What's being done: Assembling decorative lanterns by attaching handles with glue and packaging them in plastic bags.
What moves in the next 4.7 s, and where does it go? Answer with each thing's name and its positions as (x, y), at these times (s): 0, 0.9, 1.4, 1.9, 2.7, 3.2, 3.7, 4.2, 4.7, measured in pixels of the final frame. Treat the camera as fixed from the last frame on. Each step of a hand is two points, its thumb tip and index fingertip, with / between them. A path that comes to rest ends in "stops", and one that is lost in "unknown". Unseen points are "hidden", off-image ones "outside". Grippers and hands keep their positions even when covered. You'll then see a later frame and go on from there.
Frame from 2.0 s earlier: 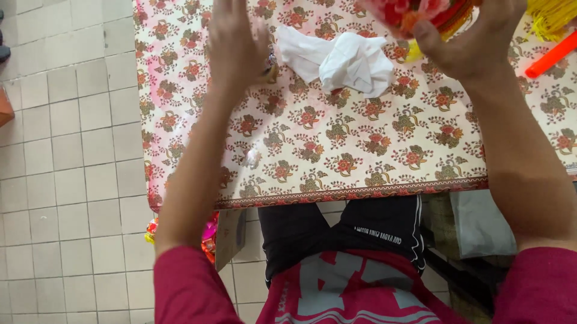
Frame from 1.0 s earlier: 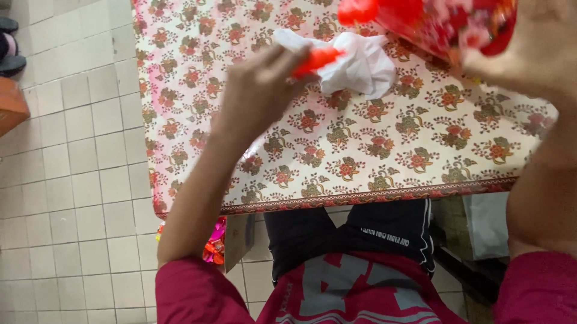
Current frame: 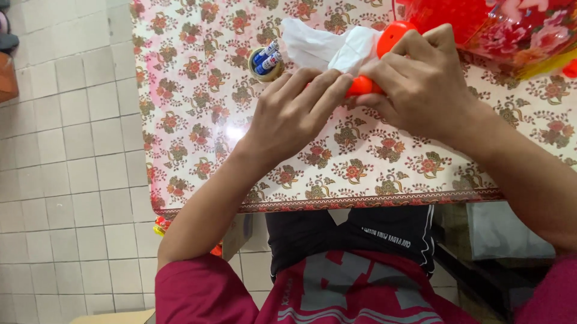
orange lantern handle tube: (352, 87) (339, 98) (339, 102) (341, 96) (343, 96) (331, 112) (298, 113) (258, 37) (254, 36)
orange conical handle cap: (370, 86) (379, 92) (377, 97) (385, 87) (383, 87) (365, 102) (362, 111) stops
blue and white AA battery: (269, 64) (269, 64) (269, 64) (269, 64) (269, 64) (269, 64) (269, 64) (269, 64) (275, 53)
left hand: (339, 87)/(347, 75) (361, 100)/(341, 92) (338, 85)/(328, 77) (352, 94)/(344, 90) (357, 105)/(330, 86) (339, 126)/(333, 104) (297, 116)/(315, 111) (276, 67)/(252, 39) (276, 62)/(254, 41)
right hand: (348, 100)/(369, 76) (356, 102)/(380, 83) (349, 99)/(375, 84) (363, 100)/(384, 79) (361, 89)/(380, 75) (346, 117)/(361, 89) (343, 111)/(351, 100) (350, 116)/(350, 98) (351, 124)/(350, 100)

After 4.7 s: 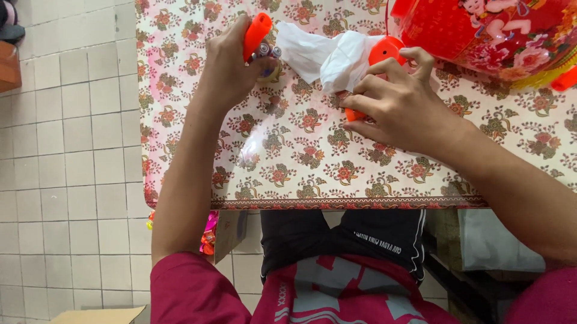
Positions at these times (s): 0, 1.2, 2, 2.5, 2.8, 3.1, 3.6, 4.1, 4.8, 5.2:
orange lantern handle tube: (256, 36) (349, 107) (335, 115) (347, 100) (349, 104) (348, 103) (327, 85) (331, 95) (346, 104) (340, 97)
orange conical handle cap: (353, 113) (365, 123) (365, 123) (365, 123) (365, 123) (365, 123) (365, 123) (373, 91) (364, 102) (372, 95)
blue and white AA battery: (264, 50) (391, 88) hidden hidden hidden hidden hidden hidden hidden hidden
blue and white AA battery: (276, 53) hidden (356, 118) (408, 85) (401, 91) (382, 97) (357, 82) (357, 89) hidden hidden
left hand: (277, 62)/(256, 41) (350, 117)/(350, 92) (359, 136)/(348, 112) (346, 119)/(350, 93) (357, 117)/(351, 92) (355, 119)/(348, 93) (337, 95)/(328, 77) (342, 109)/(329, 94) (354, 103)/(344, 98) (346, 107)/(351, 69)
right hand: (347, 127)/(347, 103) (394, 101)/(426, 81) (357, 149)/(357, 111) (425, 92)/(442, 75) (409, 99)/(435, 86) (378, 114)/(388, 100) (370, 118)/(350, 115) (362, 100)/(370, 79) (357, 117)/(359, 89) (368, 105)/(367, 81)

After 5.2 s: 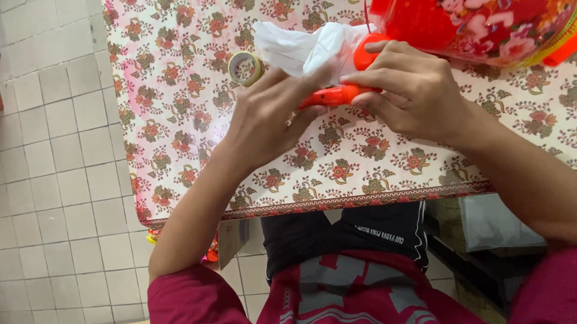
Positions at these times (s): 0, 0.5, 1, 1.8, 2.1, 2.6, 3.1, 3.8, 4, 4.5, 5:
red decorative lantern: (473, 27) (473, 27) (473, 27) (473, 27) (473, 27) (473, 27) (473, 27) (473, 27) (473, 27) (473, 27) (432, 5)
orange lantern handle tube: (322, 97) (327, 101) (322, 96) (320, 94) (321, 91) (322, 87) (318, 92) (322, 101) (330, 99) (327, 99) (276, 55)
orange conical handle cap: (353, 94) (356, 95) (358, 90) (357, 86) (355, 84) (354, 82) (355, 83) (345, 93) (355, 93) (350, 96) (291, 31)
left hand: (330, 106)/(328, 68) (331, 112)/(327, 92) (332, 106)/(316, 89) (330, 100)/(313, 83) (315, 94)/(305, 94) (310, 91)/(303, 92) (316, 95)/(309, 62) (324, 114)/(314, 105) (337, 110)/(317, 85) (331, 102)/(321, 82) (291, 68)/(267, 56)
right hand: (352, 102)/(348, 78) (352, 99)/(345, 80) (353, 95)/(348, 76) (356, 90)/(351, 70) (350, 97)/(349, 68) (349, 87)/(351, 69) (350, 93)/(350, 68) (341, 101)/(340, 86) (353, 88)/(352, 84) (344, 104)/(355, 83) (411, 76)/outside

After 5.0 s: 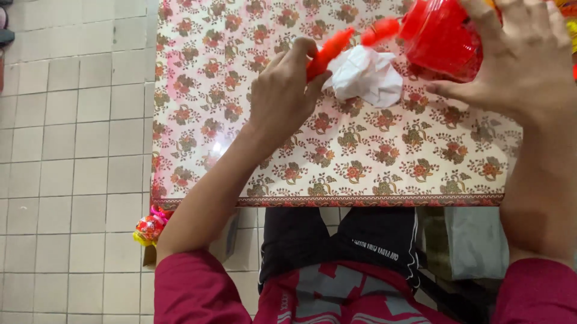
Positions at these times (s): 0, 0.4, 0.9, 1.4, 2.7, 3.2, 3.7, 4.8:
red decorative lantern: (451, 38) (446, 54) (426, 58) (431, 61) (422, 64) (450, 59) (475, 55) (486, 57)
orange lantern handle tube: (320, 59) (316, 40) (314, 42) (322, 45) (326, 47) (316, 75) (343, 90) (356, 98)
orange conical handle cap: (341, 40) (328, 14) (324, 16) (327, 28) (330, 26) (339, 66) (362, 89) (378, 98)
left hand: (329, 73)/(314, 59) (311, 58)/(322, 29) (308, 57)/(313, 26) (317, 53)/(333, 57) (321, 54)/(337, 58) (329, 85)/(320, 64) (348, 99)/(346, 83) (363, 102)/(353, 88)
right hand: (427, 93)/outside (451, 40)/outside (462, 56)/outside (463, 65)/outside (446, 77)/(474, 8) unknown

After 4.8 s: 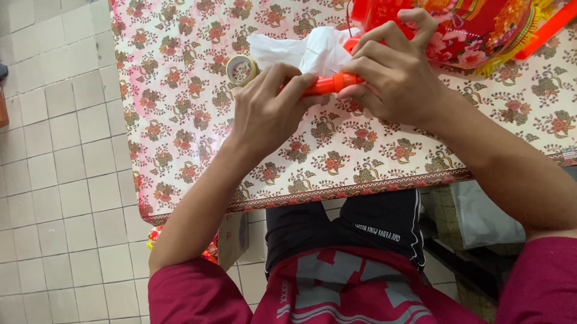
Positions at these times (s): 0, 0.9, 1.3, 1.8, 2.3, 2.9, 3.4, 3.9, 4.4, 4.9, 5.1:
orange lantern handle tube: (317, 86) (313, 96) (320, 96) (318, 95) (299, 104) (318, 97) (213, 59) (194, 61) (225, 44) (215, 38) (200, 39)
orange conical handle cap: (346, 81) (342, 85) (340, 89) (341, 89) (341, 85) (342, 119) stops
blue and white AA battery: hidden hidden hidden hidden (316, 84) (332, 90) (314, 49) (238, 66) hidden hidden hidden
left hand: (325, 91)/(311, 77) (328, 102)/(318, 79) (318, 94)/(315, 93) (331, 104)/(321, 89) (307, 81)/(318, 96) (323, 96)/(327, 98) (198, 25)/(210, 14) (170, 28)/(212, 47) (236, 36)/(237, 37) (260, 54)/(259, 59) (238, 44)/(243, 39)
right hand: (333, 87)/(348, 75) (335, 94)/(342, 77) (338, 87)/(340, 80) (332, 92)/(338, 83) (331, 95)/(338, 76) (331, 100)/(330, 85) (325, 49)/(333, 43) (242, 70)/(252, 67) (258, 91)/(247, 81) (260, 75)/(247, 63) (270, 60)/(257, 53)

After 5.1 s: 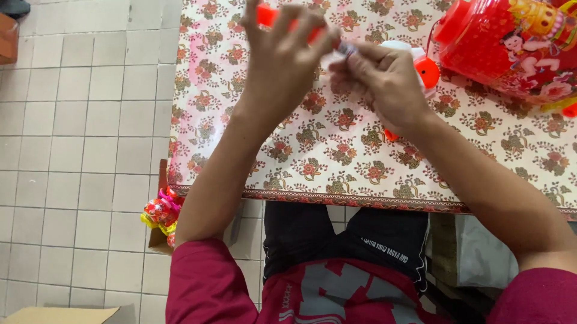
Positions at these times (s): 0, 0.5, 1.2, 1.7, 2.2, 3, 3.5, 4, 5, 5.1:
orange lantern handle tube: (288, 23) (290, 18) (346, 54) (375, 74) (373, 97) (381, 100) (375, 96) (381, 97) (381, 84) (380, 83)
orange conical handle cap: (390, 135) (390, 135) (390, 135) (404, 90) (403, 99) (401, 100) (414, 98) (415, 96) (426, 89) (426, 89)
blue and white AA battery: (345, 50) (307, 65) (308, 65) (309, 66) (309, 66) (309, 66) (309, 66) (309, 66) hidden hidden
left hand: (321, 38)/(332, 34) (300, 11)/(294, 2) (351, 54)/(349, 50) (375, 85)/(366, 74) (386, 112)/(374, 90) (388, 113)/(382, 94) (384, 105)/(382, 89) (382, 109)/(377, 97) (387, 89)/(376, 70) (385, 84)/(373, 72)
right hand: (348, 61)/(336, 51) (316, 75)/(312, 59) (393, 107)/(391, 99) (399, 102)/(396, 86) (391, 108)/(407, 88) (386, 108)/(405, 89) (403, 101)/(420, 92) (402, 110)/(418, 85) (415, 101)/(425, 80) (422, 97)/(425, 84)

